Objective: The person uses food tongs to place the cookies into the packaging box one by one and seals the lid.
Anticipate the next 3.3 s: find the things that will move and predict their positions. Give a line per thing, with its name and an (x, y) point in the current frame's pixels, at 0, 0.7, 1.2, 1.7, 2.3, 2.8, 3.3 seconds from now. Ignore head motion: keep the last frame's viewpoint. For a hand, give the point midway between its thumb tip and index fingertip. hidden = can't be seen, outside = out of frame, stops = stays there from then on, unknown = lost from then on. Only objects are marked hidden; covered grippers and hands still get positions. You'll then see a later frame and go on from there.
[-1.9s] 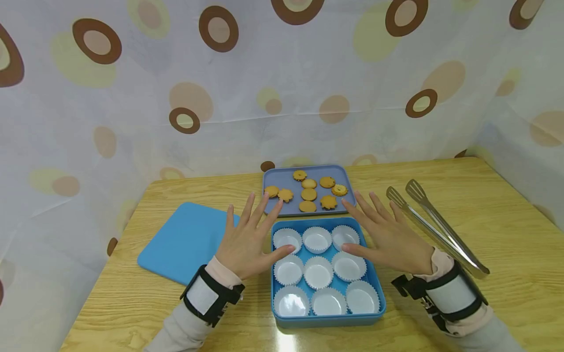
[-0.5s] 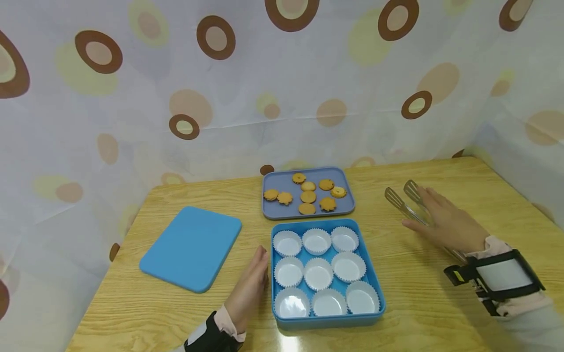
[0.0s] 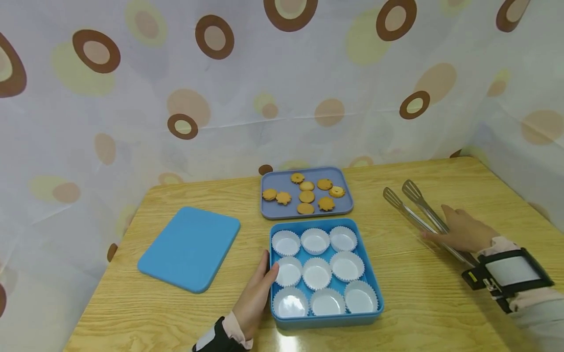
metal food tongs: (433, 226) (433, 225) (428, 214) (392, 188) (342, 181) (321, 181) hidden
right hand: (433, 218) (436, 236) (432, 218) (398, 198) (353, 191) (337, 192) unknown

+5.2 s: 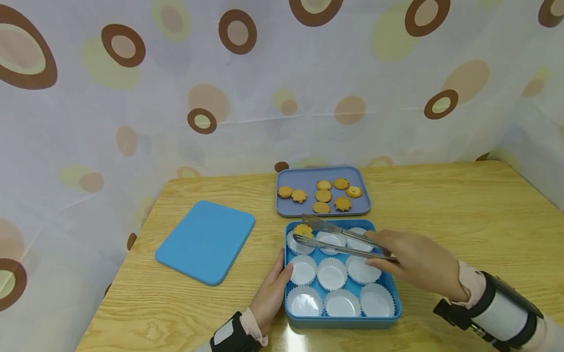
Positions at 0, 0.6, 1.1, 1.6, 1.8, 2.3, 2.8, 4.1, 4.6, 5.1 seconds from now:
metal food tongs: (346, 242) (341, 245) (340, 245) (340, 246) (342, 243) (348, 206) (339, 200) (330, 198) stops
round swirl cookie with center hole: (303, 232) (300, 237) (300, 238) (301, 243) stops
right hand: (368, 246) (361, 248) (358, 248) (358, 247) (362, 244) (368, 213) (356, 208) (344, 203) stops

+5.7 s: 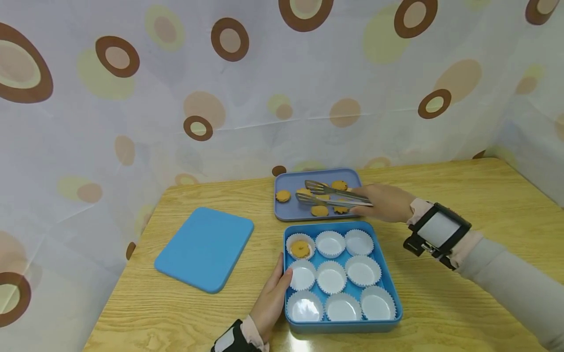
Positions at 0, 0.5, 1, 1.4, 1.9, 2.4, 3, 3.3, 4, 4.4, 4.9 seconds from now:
metal food tongs: (338, 198) (356, 201) (370, 213) (381, 228) (382, 243) (377, 247) (375, 247) (375, 247) (372, 231) (352, 206) (331, 197)
flower-shaped cookie: (303, 195) (317, 194) (326, 201) (331, 215) (332, 232) (329, 238) (329, 240) (331, 246) stops
right hand: (352, 204) (371, 208) (390, 218) (401, 233) (402, 246) (396, 250) (394, 252) (393, 251) (391, 233) (368, 211) (347, 203)

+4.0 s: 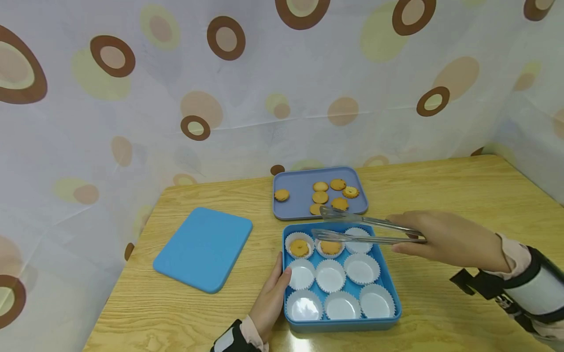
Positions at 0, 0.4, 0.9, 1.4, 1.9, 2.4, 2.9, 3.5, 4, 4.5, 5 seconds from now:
metal food tongs: (371, 230) (351, 205) (329, 196) (315, 193) (314, 193) (313, 194) (315, 193) (323, 187) (350, 191) (379, 209) (401, 226)
round ridged cookie: (281, 195) (281, 195) (281, 195) (281, 195) (281, 195) (281, 195) (284, 195) (290, 188) (309, 188) (331, 205) (345, 220)
right hand: (390, 232) (367, 210) (346, 202) (330, 199) (329, 195) (327, 196) (328, 194) (339, 191) (365, 197) (397, 213) (419, 228)

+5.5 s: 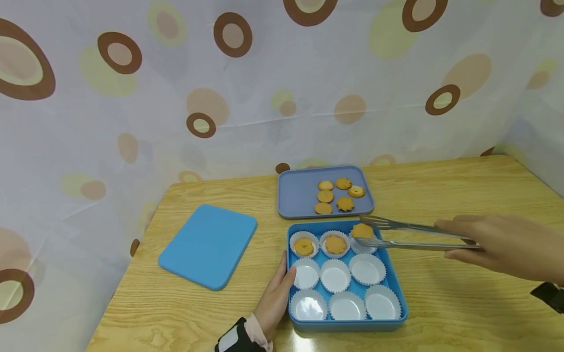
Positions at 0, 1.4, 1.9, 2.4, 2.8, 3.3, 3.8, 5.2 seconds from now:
metal food tongs: (419, 237) (412, 235) (400, 210) (375, 178) (368, 180) (369, 182) (369, 184) (367, 231)
round ridged cookie: (362, 232) (363, 243) stops
round cookie with dark chips: (344, 183) (344, 183) (344, 183) (344, 183) (344, 183) (344, 183) (343, 185) (313, 226)
right hand: (439, 240) (426, 238) (416, 211) (390, 186) (382, 185) (383, 190) (383, 193) (389, 234)

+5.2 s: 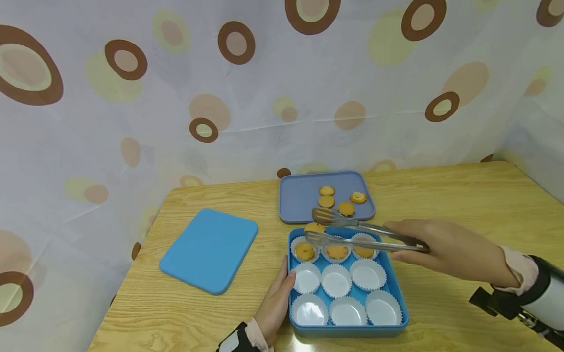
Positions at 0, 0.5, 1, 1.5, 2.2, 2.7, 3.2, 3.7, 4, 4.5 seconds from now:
metal food tongs: (368, 236) (362, 264) (358, 272) (354, 274) (352, 273) (352, 272) (375, 225) (386, 214) (383, 214) (378, 211)
round cookie with dark chips: (315, 230) (309, 260) (308, 271) (306, 274) (305, 276) (306, 282) stops
right hand: (390, 239) (382, 264) (377, 271) (372, 271) (368, 271) (370, 269) (395, 229) (402, 219) (400, 220) (393, 217)

